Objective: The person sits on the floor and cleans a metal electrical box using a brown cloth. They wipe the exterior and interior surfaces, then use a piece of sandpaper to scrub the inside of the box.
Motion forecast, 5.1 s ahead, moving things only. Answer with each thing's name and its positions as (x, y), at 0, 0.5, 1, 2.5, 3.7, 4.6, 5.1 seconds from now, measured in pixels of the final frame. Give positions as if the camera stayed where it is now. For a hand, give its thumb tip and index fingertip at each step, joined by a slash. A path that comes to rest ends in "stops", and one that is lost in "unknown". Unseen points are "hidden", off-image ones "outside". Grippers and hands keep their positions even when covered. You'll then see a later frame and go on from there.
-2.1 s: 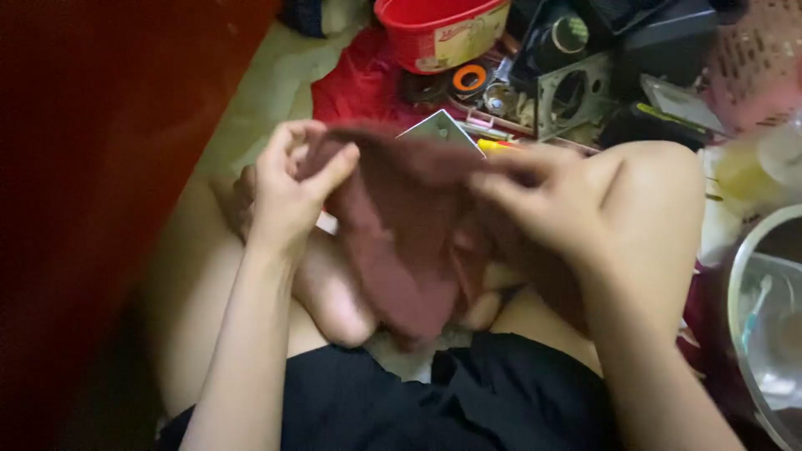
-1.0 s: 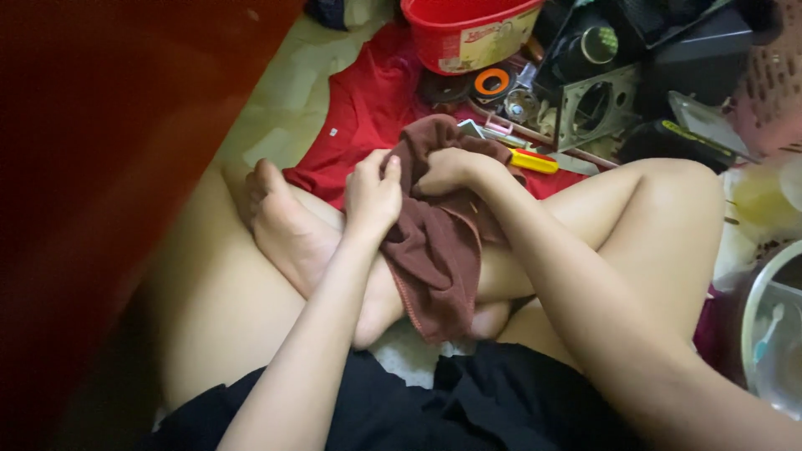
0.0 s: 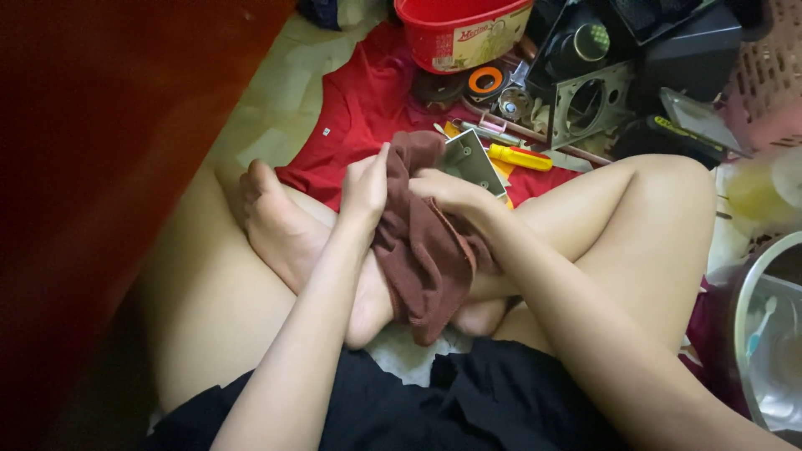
brown cloth: (422, 241) (423, 245) (422, 242) (422, 213) (435, 235) (443, 225) (436, 235)
gray metal electrical box: (466, 165) (467, 167) (470, 167) (453, 130) (433, 148) (398, 169) (453, 141)
left hand: (386, 147)/(400, 168) (394, 153)/(401, 166) (398, 152)/(405, 167) (362, 124)/(369, 127) (373, 149)/(361, 148) (381, 151)/(394, 175) (376, 151)/(392, 175)
right hand: (399, 191)/(405, 200) (398, 206)/(420, 213) (387, 197)/(398, 209) (470, 147)/(467, 148) (414, 199)/(422, 192) (419, 146)/(413, 127) (410, 184)/(407, 170)

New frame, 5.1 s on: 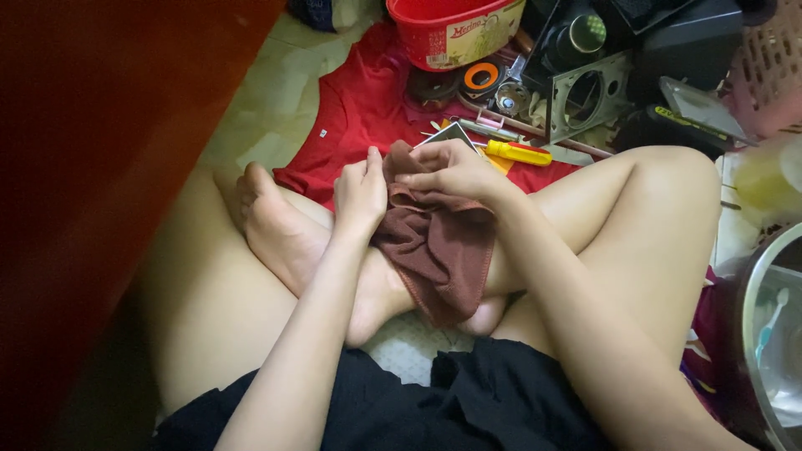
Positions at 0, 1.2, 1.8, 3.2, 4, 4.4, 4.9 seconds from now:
brown cloth: (435, 233) (423, 236) (438, 217) (436, 224) stops
gray metal electrical box: (449, 138) (450, 148) (414, 151) (413, 163) (412, 162) (408, 161) (403, 167)
left hand: (372, 151)/(389, 174) (398, 155)/(396, 168) stops
right hand: (407, 183)/(404, 169) (428, 177)/(425, 177) (496, 118)/(521, 77) (432, 162)/(441, 96) (435, 164)/(445, 102) (437, 142)/(425, 96) (419, 178)/(410, 120)

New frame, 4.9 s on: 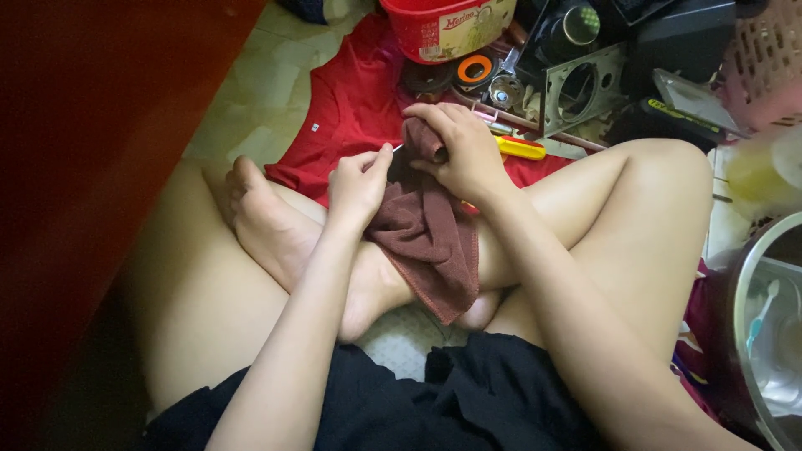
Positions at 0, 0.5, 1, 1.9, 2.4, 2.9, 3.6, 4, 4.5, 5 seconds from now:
brown cloth: (429, 223) (429, 222) (428, 217) (426, 220) (428, 210) (428, 215) (427, 211) (426, 198) (428, 209) (430, 195)
left hand: (389, 150)/(391, 160) (389, 151)/(392, 161) (389, 150)/(391, 162) (390, 149)/(391, 161) (386, 149)/(387, 163) (387, 150)/(391, 163) (386, 151)/(390, 163) (386, 150)/(388, 175) (390, 152)/(391, 162) (381, 166)/(377, 149)
right hand: (415, 172)/(406, 113) (427, 157)/(410, 109) (418, 152)/(413, 96) (427, 157)/(412, 107) (455, 127)/(466, 67) (428, 169)/(466, 120) (428, 146)/(458, 123) (444, 127)/(462, 78) (426, 170)/(456, 109) (444, 132)/(466, 92)

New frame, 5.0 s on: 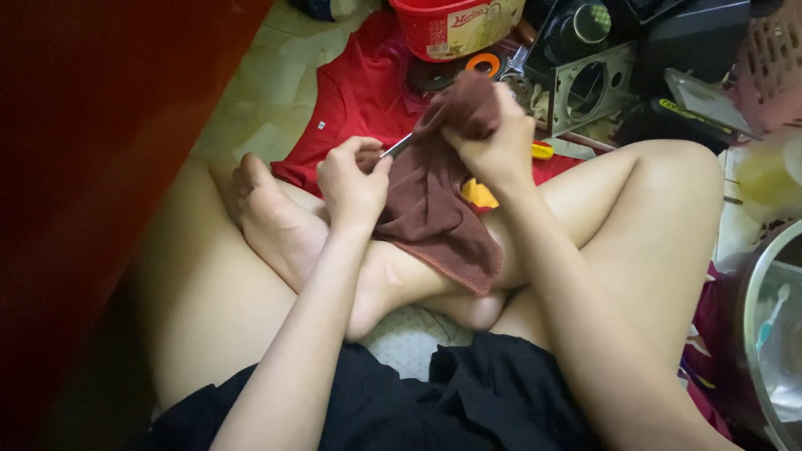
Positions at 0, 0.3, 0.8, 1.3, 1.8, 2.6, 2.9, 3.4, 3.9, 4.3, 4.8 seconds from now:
brown cloth: (434, 194) (434, 175) (438, 194) (433, 190) (429, 196) (430, 208) (429, 212) (432, 214) (436, 209) (432, 202) (428, 214)
gray metal electrical box: (397, 148) hidden hidden hidden hidden (442, 121) (442, 126) (444, 127) (449, 127) (456, 122) (453, 136)
left hand: (384, 164)/(381, 148) (345, 126)/(352, 120) (404, 175)/(379, 175) (383, 139)/(385, 139) (392, 185)/(370, 168) (391, 138)/(387, 164) (392, 140)/(392, 166) (390, 141)/(391, 168) (381, 134)/(385, 164) (375, 134)/(383, 164) (374, 139)/(378, 168)
right hand: (448, 130)/(471, 91) (488, 87)/(506, 69) (430, 146)/(461, 109) (427, 142)/(455, 111) (442, 135)/(423, 90) (449, 177)/(438, 148) (441, 184)/(434, 165) (437, 193)/(428, 165) (432, 190)/(425, 177) (418, 170)/(430, 148) (413, 207)/(418, 186)

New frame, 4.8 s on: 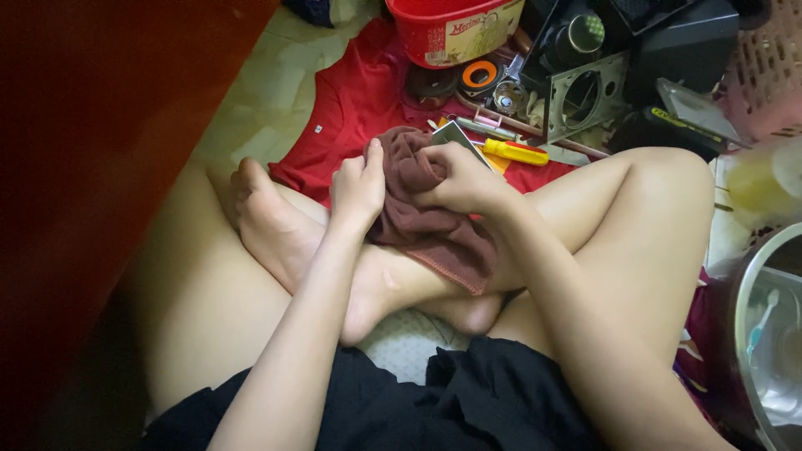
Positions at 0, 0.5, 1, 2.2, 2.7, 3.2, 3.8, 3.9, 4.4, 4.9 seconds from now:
brown cloth: (429, 217) (417, 220) (418, 222) (468, 205) (480, 237) (464, 241) (489, 283) (499, 291) (480, 241) (481, 242)
gray metal electrical box: (454, 140) (457, 148) (459, 149) hidden (425, 178) stops
left hand: (376, 143)/(379, 171) (378, 144)/(382, 170) (380, 143)/(385, 171) (386, 134)/(401, 174) (448, 181)/(445, 204) (450, 200)/(433, 207) (472, 285)/(448, 277) (462, 282)/(441, 280) (418, 224)/(440, 174) (418, 188)/(430, 179)
right hand: (413, 211)/(418, 189) (404, 200)/(420, 183) (409, 190)/(420, 184) (486, 178)/(507, 176) (519, 228)/(543, 168) (470, 253)/(444, 158) (487, 266)/(494, 257) (488, 246)/(511, 270) (542, 263)/(503, 214) (569, 187)/(586, 238)

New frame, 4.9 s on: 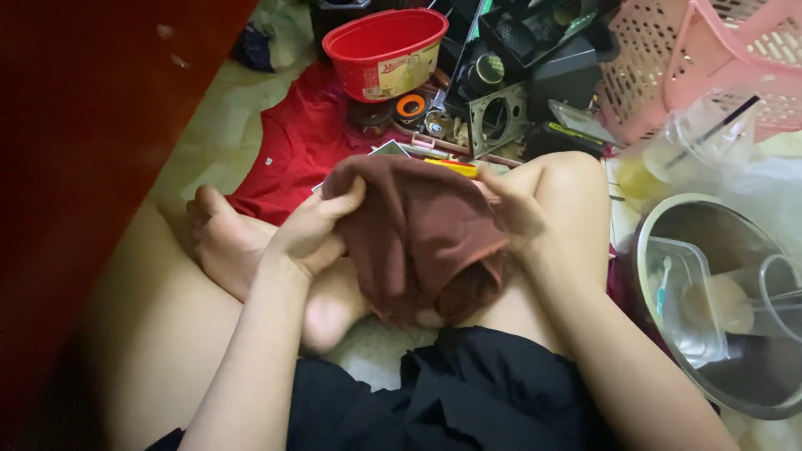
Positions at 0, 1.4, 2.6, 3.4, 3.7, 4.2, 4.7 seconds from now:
brown cloth: (420, 236) (483, 265) (466, 266) (466, 266) (466, 266) (466, 266) (512, 292)
gray metal electrical box: (390, 150) (390, 150) (371, 180) (293, 131) (266, 130) (236, 135) (307, 128)
left hand: (361, 185)/(371, 178) (462, 237)/(444, 216) (388, 220)/(324, 162) (275, 143)/(283, 157) (244, 109)/(250, 147) (197, 116)/(214, 137) (283, 136)/(296, 152)
right hand: (484, 177)/(503, 219) (500, 213)/(501, 196) (435, 198)/(446, 193) (438, 195)/(446, 192) (442, 191)/(449, 190) (455, 186)/(457, 187) (440, 227)/(457, 239)

